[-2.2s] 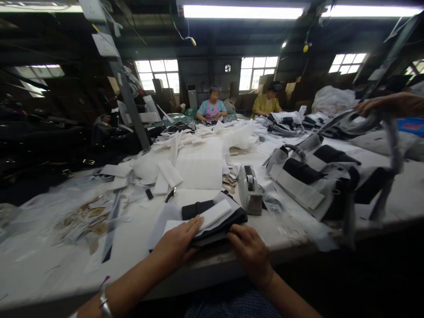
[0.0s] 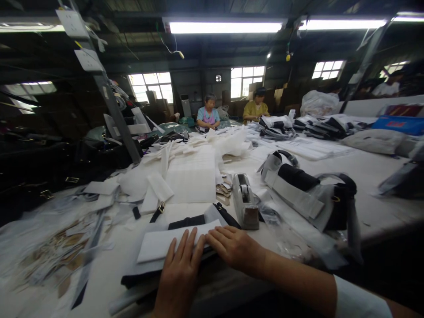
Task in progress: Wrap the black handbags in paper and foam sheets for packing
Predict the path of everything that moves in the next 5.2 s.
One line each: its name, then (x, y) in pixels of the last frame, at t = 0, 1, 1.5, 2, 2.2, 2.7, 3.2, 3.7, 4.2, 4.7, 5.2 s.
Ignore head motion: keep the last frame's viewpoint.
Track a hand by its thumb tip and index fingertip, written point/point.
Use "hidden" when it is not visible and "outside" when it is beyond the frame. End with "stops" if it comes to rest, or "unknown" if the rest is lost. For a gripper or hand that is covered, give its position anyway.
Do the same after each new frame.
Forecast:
black handbag with white foam padding: (178, 246) (178, 246) (178, 246) (178, 242) (178, 239) (169, 237) (166, 241) (160, 239) (159, 238) (162, 237) (164, 239)
translucent paper strip: (308, 237) (308, 237) (308, 237) (298, 221) (297, 201) (252, 213) (248, 213) (230, 248) (197, 259) (186, 268) (179, 292)
left hand: (194, 256)/(203, 235) (189, 272)/(206, 254) unknown
right hand: (213, 245)/(206, 238) (216, 262)/(207, 252) (306, 226)/(301, 221) (302, 213)/(299, 215) (287, 206)/(281, 209) (240, 248)/(233, 243) (237, 247)/(227, 239) (215, 278)/(208, 254) (202, 219)/(200, 219) (198, 228)/(193, 228) (190, 295)/(186, 262)

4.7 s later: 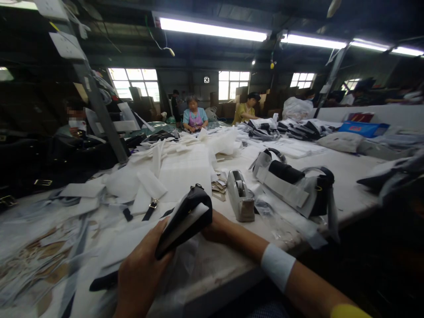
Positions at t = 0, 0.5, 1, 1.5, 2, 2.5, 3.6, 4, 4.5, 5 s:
black handbag with white foam padding: (162, 235) (164, 238) (173, 241) (186, 249) (176, 260) stops
translucent paper strip: (187, 265) (183, 289) (216, 288) (225, 281) (189, 208) (189, 208) (182, 200) (182, 190) (182, 196) (203, 220)
left hand: (165, 243)/(166, 217) (171, 243)/(173, 217) (180, 251)/(189, 223) (202, 269)/(210, 247) (198, 279)/(203, 255) (203, 267)/(208, 249) (202, 267)/(212, 250) stops
right hand: (198, 224)/(193, 224) (196, 290)/(189, 258) (221, 277)/(219, 278) (250, 284)/(241, 275) (225, 261)/(213, 252) (228, 258)/(215, 251) (187, 206)/(191, 206) (185, 197)/(188, 196) (181, 194)/(183, 200) (209, 221)/(207, 228)

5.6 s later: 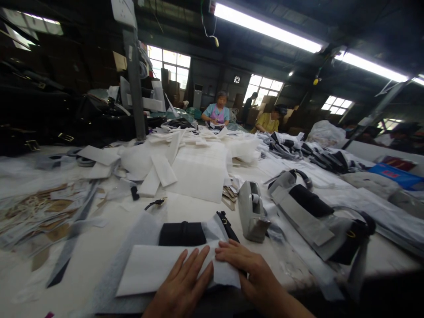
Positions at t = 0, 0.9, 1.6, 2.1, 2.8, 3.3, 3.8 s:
translucent paper strip: (222, 261) (221, 274) (225, 274) (224, 272) outside outside (233, 298)
left hand: (195, 279)/(214, 264) (192, 280)/(219, 268) (195, 280)/(219, 267) (192, 282)/(220, 268) (185, 284)/(222, 268) (195, 284)/(222, 273) (202, 288)/(222, 271)
right hand: (233, 269)/(214, 258) (205, 234)/(200, 224) (224, 236)/(216, 224) outside/(224, 304) outside outside (241, 292)/(229, 283)

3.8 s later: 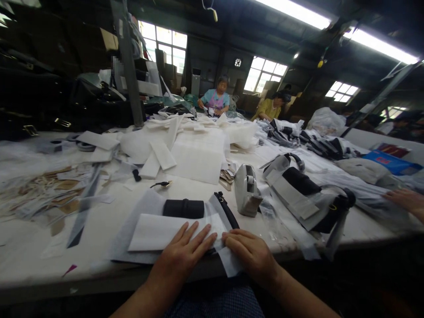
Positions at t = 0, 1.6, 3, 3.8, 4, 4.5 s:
translucent paper strip: (225, 250) (226, 273) (215, 224) stops
right hand: (232, 247)/(223, 242) (245, 303)/(235, 297) (215, 226)/(218, 224) (213, 213)/(215, 212) (254, 188)/(251, 189) (256, 183)/(253, 192)

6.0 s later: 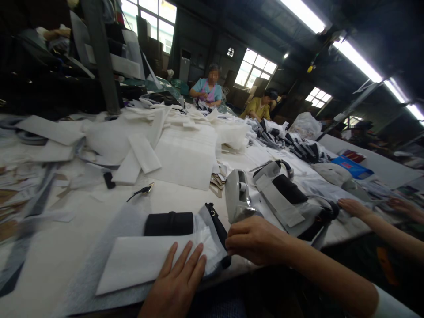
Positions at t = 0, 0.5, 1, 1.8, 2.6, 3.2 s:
black handbag with white foam padding: (160, 254) (160, 254) (160, 254) (160, 254) (177, 238) (180, 241)
translucent paper strip: (209, 243) (211, 248) (209, 242) (209, 241) (215, 228) (218, 228)
piece of clear tape: (224, 243) (194, 227) (197, 222) (201, 222) hidden hidden
left hand: (188, 273)/(208, 258) (200, 276)/(205, 259) (194, 272)/(204, 257) (185, 270)/(205, 257) (156, 273)/(185, 249) (137, 290)/(162, 265)
right hand: (232, 249)/(226, 254) (200, 234)/(200, 231) (197, 232)/(199, 215) (208, 208)/(203, 199) (221, 236)/(221, 216) (188, 276)/(176, 254)

